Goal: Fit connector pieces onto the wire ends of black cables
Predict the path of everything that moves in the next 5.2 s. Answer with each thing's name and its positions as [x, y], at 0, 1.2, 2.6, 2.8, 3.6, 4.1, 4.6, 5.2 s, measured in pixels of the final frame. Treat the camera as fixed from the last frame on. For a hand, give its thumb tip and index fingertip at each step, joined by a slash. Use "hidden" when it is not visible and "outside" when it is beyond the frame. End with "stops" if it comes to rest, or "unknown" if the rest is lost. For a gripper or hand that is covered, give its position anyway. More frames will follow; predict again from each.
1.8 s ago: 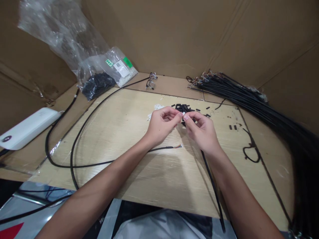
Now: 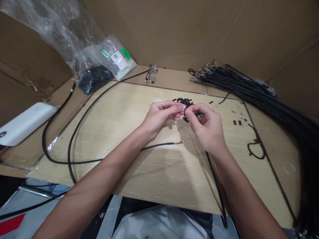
left hand: [186, 108]/[185, 108] [195, 109]/[186, 112] [190, 110]/[183, 111] [189, 109]/[182, 109] [186, 109]/[188, 102] [186, 109]/[188, 104] [187, 109]/[189, 105] [186, 109]/[187, 108]
right hand: [184, 110]/[185, 114] [184, 109]/[185, 114] [190, 107]/[195, 105] [189, 107]/[194, 105] [188, 107]/[192, 106] [187, 108]/[191, 106] [188, 108]/[191, 107] [187, 108]/[188, 110]

